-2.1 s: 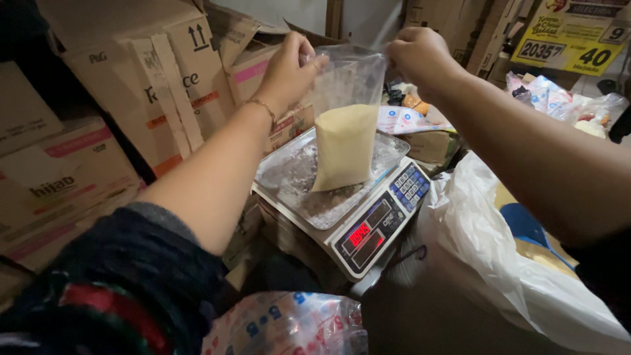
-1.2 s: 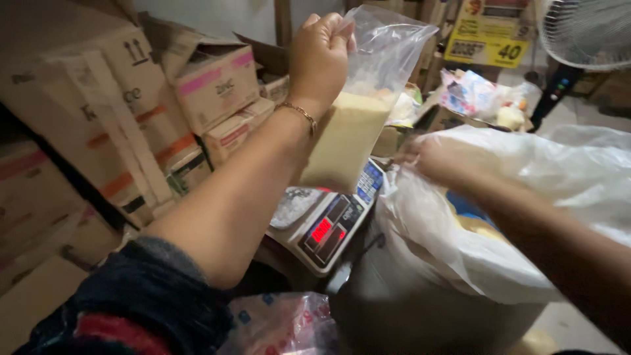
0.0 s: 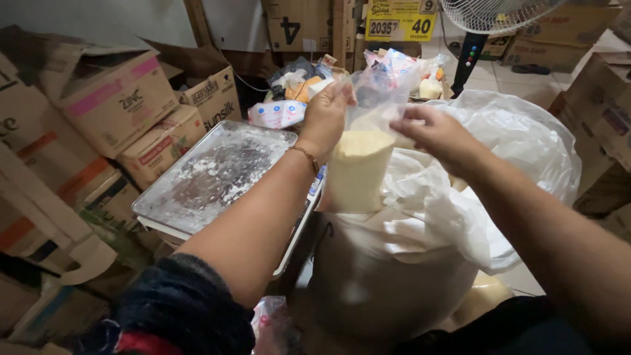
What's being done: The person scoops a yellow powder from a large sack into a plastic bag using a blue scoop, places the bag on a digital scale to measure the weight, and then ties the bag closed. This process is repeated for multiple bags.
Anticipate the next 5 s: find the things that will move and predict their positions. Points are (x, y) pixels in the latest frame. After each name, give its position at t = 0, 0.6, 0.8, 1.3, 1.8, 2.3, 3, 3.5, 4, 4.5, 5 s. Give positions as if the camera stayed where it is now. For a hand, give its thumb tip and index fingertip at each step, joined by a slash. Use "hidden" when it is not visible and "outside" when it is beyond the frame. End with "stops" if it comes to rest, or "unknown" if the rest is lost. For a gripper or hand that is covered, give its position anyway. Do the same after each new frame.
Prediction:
clear plastic bag of yellow powder: (361, 158) (377, 157) (378, 161) (376, 164) (377, 172) (375, 178) (376, 173) (378, 176) (376, 188) (400, 175) (387, 153)
left hand: (348, 87)/(353, 102) (373, 76)/(381, 88) (372, 85)/(378, 100) (390, 144)/(379, 120) (395, 149)/(391, 117) (411, 145)/(407, 121) (390, 135)/(387, 150) (391, 131)/(389, 145) (377, 120)/(383, 131) (445, 101)/(451, 101) (385, 135)/(392, 148)
right hand: (399, 128)/(395, 124) (412, 85)/(408, 99) (408, 94)/(404, 104) (404, 75)/(397, 84) (372, 123)/(373, 100) (343, 125)/(356, 114) (407, 115)/(401, 117) (400, 104)/(398, 109) (381, 161)/(374, 132) (399, 133)/(401, 122) (372, 172)/(375, 159)

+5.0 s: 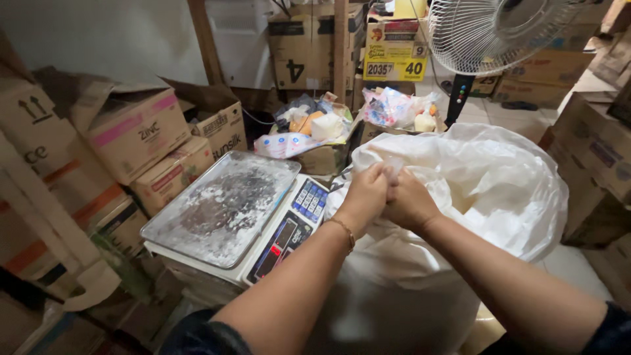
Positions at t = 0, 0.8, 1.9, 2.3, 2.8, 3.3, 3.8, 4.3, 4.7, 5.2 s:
clear plastic bag of yellow powder: (388, 189) (365, 217) (369, 212) (378, 211) (378, 213) (376, 218) (371, 199) (490, 99) (441, 185) (379, 206)
left hand: (387, 172)/(393, 184) (377, 215)/(381, 212) (383, 188)/(388, 180) (397, 175)/(404, 175) (385, 172)/(388, 185) (381, 185)/(381, 195) (385, 141)/(380, 142) (382, 51)/(389, 44) (397, 81)/(403, 86) (372, 153)/(371, 155)
right hand: (375, 207)/(378, 195) (350, 229)/(345, 216) (365, 141)/(364, 154) (362, 141)/(364, 145) (410, 131)/(414, 116) (408, 177)/(419, 191) (406, 152)/(407, 169) (380, 103)/(366, 107) (413, 115)/(404, 111) (382, 163)/(389, 159)

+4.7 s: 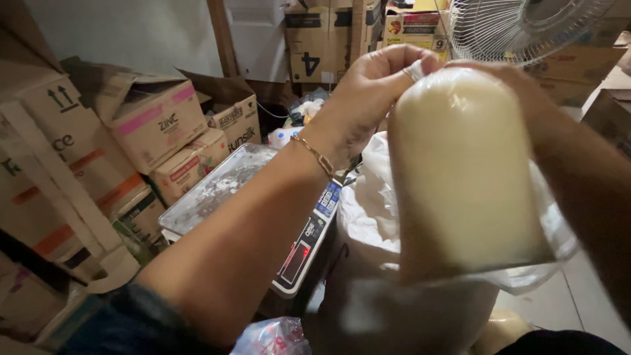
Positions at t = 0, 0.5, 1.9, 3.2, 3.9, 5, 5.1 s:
clear plastic bag of yellow powder: (465, 173) (396, 195) (396, 209) (395, 205) (397, 207) stops
left hand: (426, 65)/(432, 70) (391, 142)/(389, 144) (401, 161)/(396, 157) (399, 162)/(404, 160) (397, 159)/(401, 164) (411, 166)/(398, 157) (412, 164)/(400, 157)
right hand: (441, 100)/(431, 96) (402, 151)/(409, 148) (407, 162)/(416, 156) (404, 168)/(410, 161) (407, 160)/(414, 162) (412, 157)/(414, 164) (415, 157)/(416, 163)

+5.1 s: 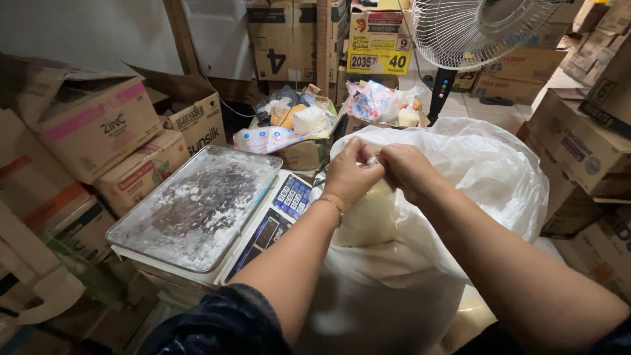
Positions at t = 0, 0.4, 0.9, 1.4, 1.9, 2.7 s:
clear plastic bag of yellow powder: (369, 210) (368, 209) (368, 209) (368, 211) (373, 211) (375, 242)
left hand: (379, 163)/(366, 156) (374, 165)/(364, 161) (371, 166)/(366, 161) (377, 170)/(367, 163) (382, 187)/(363, 166) (344, 211)/(349, 216)
right hand: (382, 155)/(383, 162) (384, 150)/(392, 160) (368, 152)/(373, 163) (377, 155)/(379, 160) (397, 150)/(399, 165) (388, 209)/(366, 226)

